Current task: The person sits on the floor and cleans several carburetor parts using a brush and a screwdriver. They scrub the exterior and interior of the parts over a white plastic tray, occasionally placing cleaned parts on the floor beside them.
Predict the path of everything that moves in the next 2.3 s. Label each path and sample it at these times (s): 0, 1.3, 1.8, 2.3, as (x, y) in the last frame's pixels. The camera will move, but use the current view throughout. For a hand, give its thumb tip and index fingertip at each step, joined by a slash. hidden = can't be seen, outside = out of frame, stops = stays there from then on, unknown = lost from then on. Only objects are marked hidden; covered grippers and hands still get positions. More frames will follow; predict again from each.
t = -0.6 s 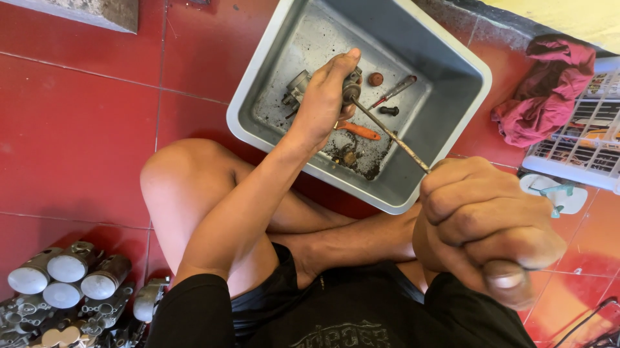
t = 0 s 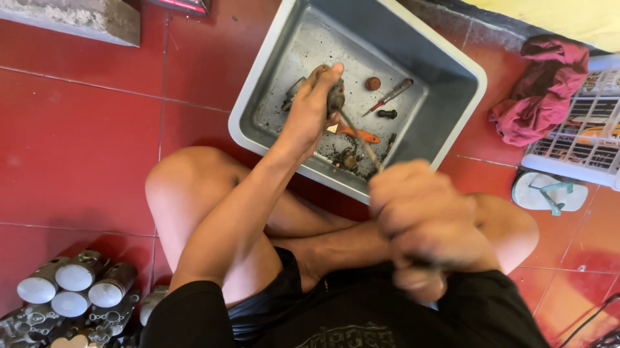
long screwdriver with dark handle: (373, 158) (417, 147) (423, 149) (408, 160)
left hand: (337, 72)/(340, 91) (324, 61)/(338, 89) (344, 74)/(350, 92) (355, 81)/(364, 90)
right hand: (407, 268)/(410, 259) (536, 190)/(520, 157) (569, 220)/(519, 197) (528, 251)/(493, 251)

